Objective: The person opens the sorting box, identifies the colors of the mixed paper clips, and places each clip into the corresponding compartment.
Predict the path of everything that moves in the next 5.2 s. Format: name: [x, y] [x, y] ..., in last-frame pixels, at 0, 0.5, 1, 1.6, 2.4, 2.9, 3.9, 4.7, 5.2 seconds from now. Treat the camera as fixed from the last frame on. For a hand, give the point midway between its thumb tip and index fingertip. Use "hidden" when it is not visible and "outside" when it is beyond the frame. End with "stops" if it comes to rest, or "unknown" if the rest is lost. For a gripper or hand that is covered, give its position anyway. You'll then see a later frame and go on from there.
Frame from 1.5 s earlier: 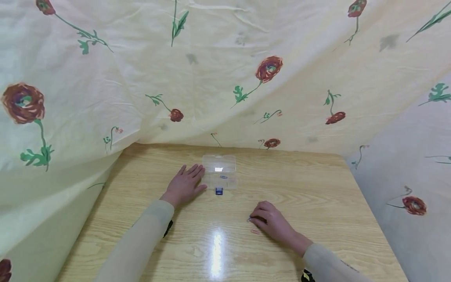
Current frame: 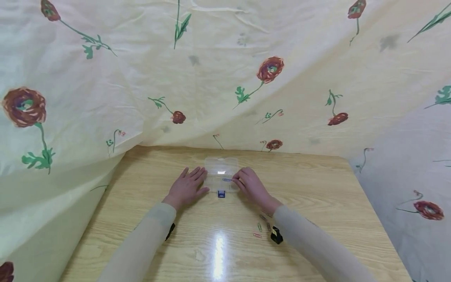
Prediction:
pink paper clip: [257, 235] [257, 235] [257, 235] [257, 235] [257, 235] [254, 239] [251, 239] [239, 184] [234, 179]
right hand: [241, 181] [235, 178] [246, 194] [257, 222] [260, 239] [261, 241] [259, 239] [247, 185] [241, 179]

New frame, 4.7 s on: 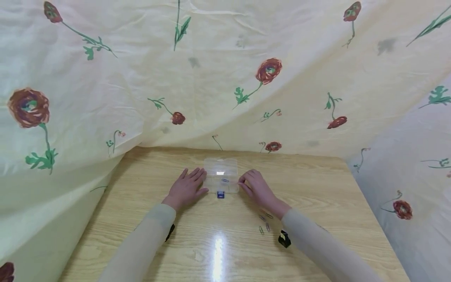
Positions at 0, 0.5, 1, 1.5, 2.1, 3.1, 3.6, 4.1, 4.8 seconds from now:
blue paper clip: [263, 218] [263, 218] [263, 218] hidden hidden [262, 213] [262, 211] [263, 206] [255, 186]
right hand: [246, 184] [241, 178] [246, 188] [263, 199] [268, 209] [269, 213] [270, 211] [271, 204] [263, 187]

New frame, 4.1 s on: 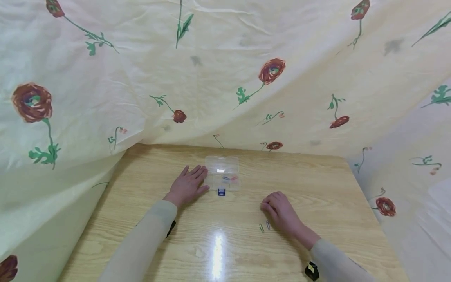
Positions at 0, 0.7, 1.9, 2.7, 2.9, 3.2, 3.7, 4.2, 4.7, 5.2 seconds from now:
blue paper clip: [262, 207] [255, 187] [226, 175] [225, 179] stops
right hand: [271, 206] [263, 188] [233, 177] [258, 202] [261, 208] [262, 217] [261, 229] [263, 233] [266, 229] [268, 222]

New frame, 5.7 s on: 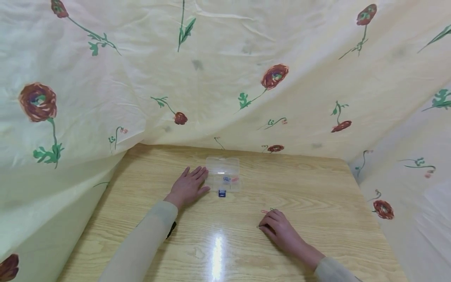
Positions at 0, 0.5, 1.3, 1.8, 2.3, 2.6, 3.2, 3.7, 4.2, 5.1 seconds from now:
green paper clip: [259, 226] [257, 224] [227, 186] [217, 177] stops
right hand: [267, 228] [265, 224] [237, 188] [226, 179] [224, 179] [231, 178] [258, 192] [268, 205] [270, 209] [269, 214]

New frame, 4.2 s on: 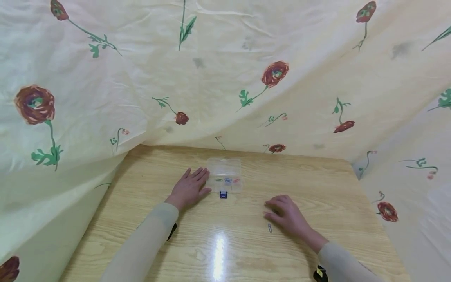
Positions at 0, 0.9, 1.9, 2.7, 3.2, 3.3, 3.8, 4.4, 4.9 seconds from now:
pink paper clip: hidden [265, 215] [265, 213] [264, 210] [265, 209] [265, 209] [265, 208] stops

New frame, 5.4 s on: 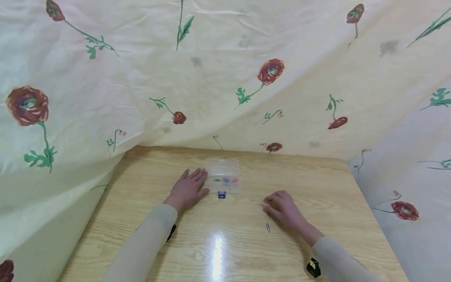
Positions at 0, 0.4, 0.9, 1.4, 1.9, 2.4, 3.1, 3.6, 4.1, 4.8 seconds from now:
pink paper clip: [263, 205] [261, 207] [262, 209] [246, 186] [235, 177] [233, 181] stops
right hand: [271, 205] [270, 209] [270, 209] [255, 186] [243, 177] [246, 176] [267, 196] [271, 208] [272, 214] [270, 215]

